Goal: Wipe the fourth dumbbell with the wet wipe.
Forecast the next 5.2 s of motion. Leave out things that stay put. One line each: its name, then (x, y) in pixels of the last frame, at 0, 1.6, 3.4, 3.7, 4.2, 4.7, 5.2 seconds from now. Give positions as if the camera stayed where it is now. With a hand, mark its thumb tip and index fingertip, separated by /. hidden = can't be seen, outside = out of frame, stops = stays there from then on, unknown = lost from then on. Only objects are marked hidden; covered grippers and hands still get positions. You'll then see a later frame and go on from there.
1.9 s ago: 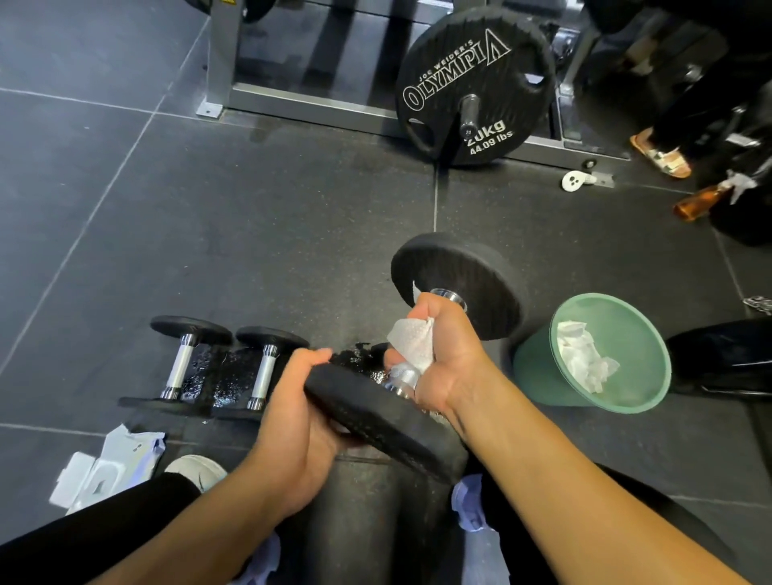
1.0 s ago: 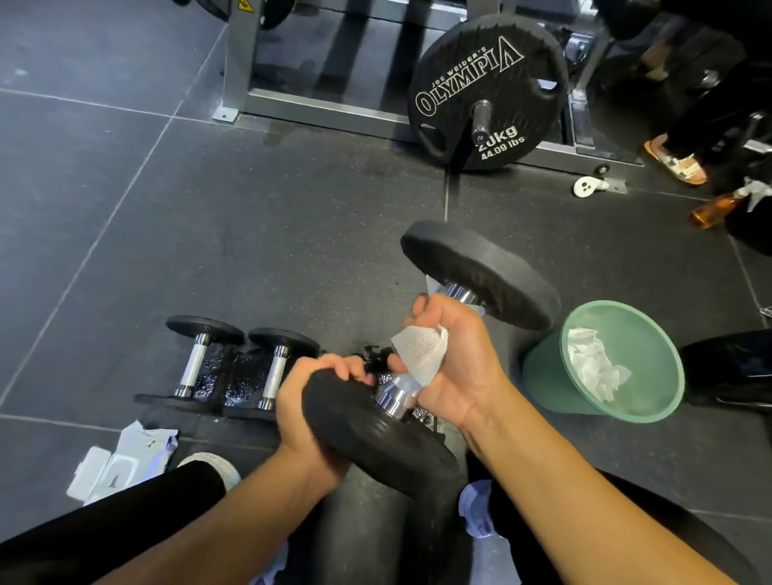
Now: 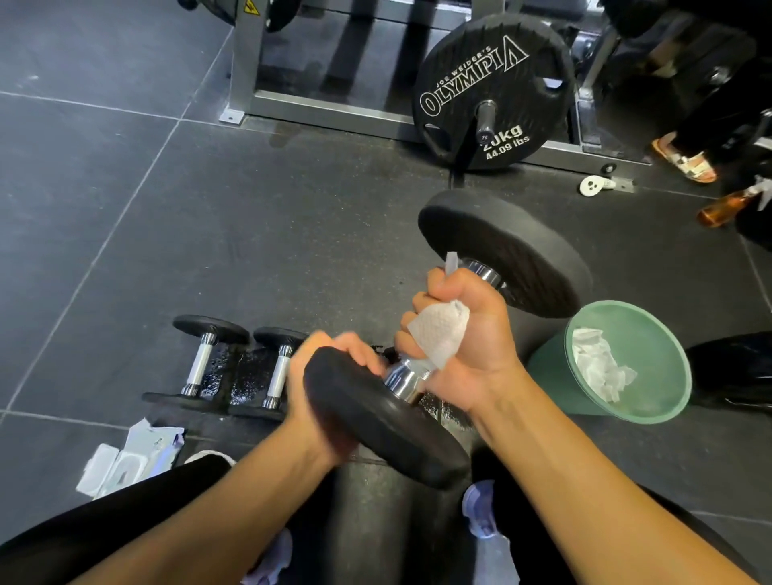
black dumbbell with chrome handle: (444, 328) (429, 319) (437, 334) (456, 376) (480, 446) (495, 409) (479, 412)
white wet wipe: (439, 329) (428, 317) (437, 324) (440, 374) (471, 438) (486, 403) (467, 402)
left hand: (362, 346)/(368, 371) (322, 306)/(322, 347) (356, 316)/(325, 345) (432, 421)/(408, 436) (427, 451)/(403, 456) (411, 401)/(382, 413) (402, 406)/(379, 414)
right hand: (422, 287)/(460, 311) (415, 281)/(448, 294) (427, 283)/(441, 296) (424, 346)/(433, 356) (458, 428)/(464, 422) (480, 391)/(483, 394) (458, 392)/(463, 395)

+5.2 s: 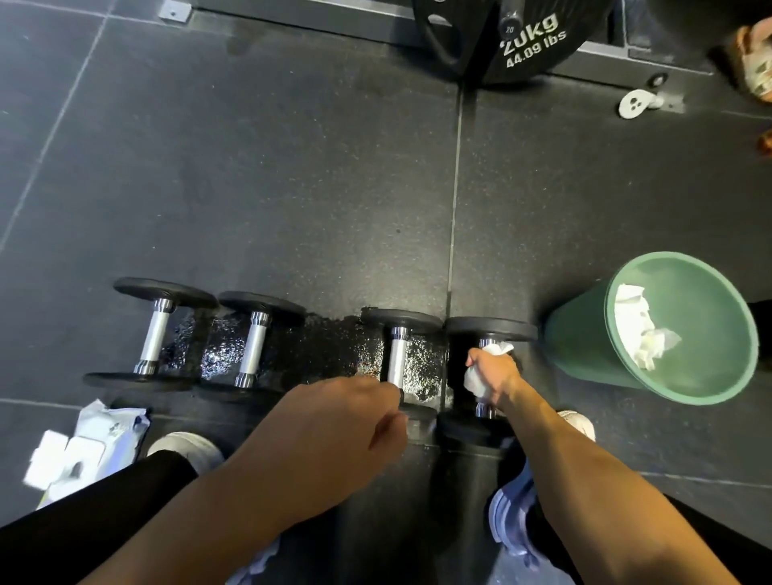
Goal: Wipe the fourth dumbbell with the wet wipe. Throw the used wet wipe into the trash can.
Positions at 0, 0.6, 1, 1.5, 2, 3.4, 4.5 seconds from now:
black dumbbell with chrome handle: (487, 380) (445, 373) (430, 376) stops
white wet wipe: (478, 376) (457, 362) (461, 364) (529, 450) hidden hidden outside
left hand: (401, 419)/(368, 432) (396, 419)/(357, 436) (398, 381)/(382, 404) (472, 394)/(482, 402) (665, 559)/(753, 577) outside unknown
right hand: (467, 365)/(472, 367) (451, 362)/(447, 362) (462, 357)/(441, 338) (549, 431)/(498, 394) outside outside outside

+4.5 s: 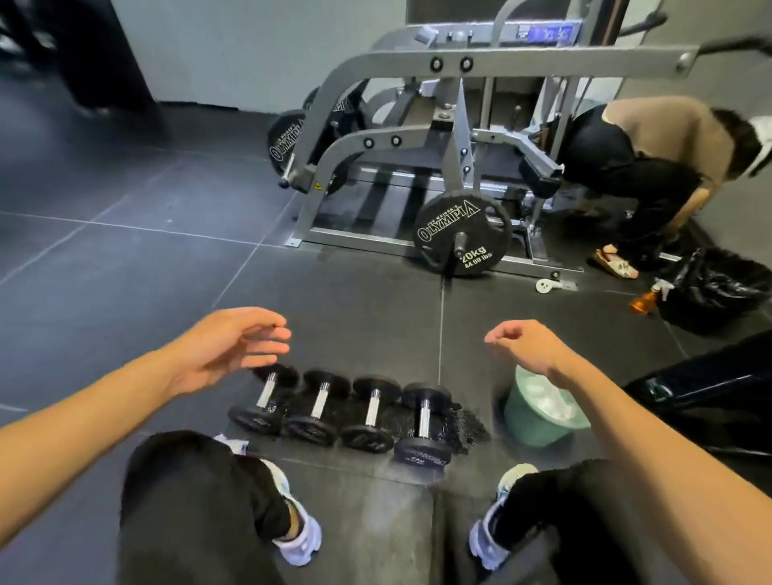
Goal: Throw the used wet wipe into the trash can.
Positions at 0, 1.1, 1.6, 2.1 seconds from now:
black dumbbell with chrome handle: (425, 422) (426, 423) (435, 435) (436, 438)
left hand: (288, 322)/(287, 331) (272, 382)/(266, 383) (266, 400)/(265, 386) (269, 402)/(269, 388)
right hand: (496, 345)/(488, 349) (415, 404)/(421, 412) (416, 438)/(430, 428) (418, 437)/(429, 430)

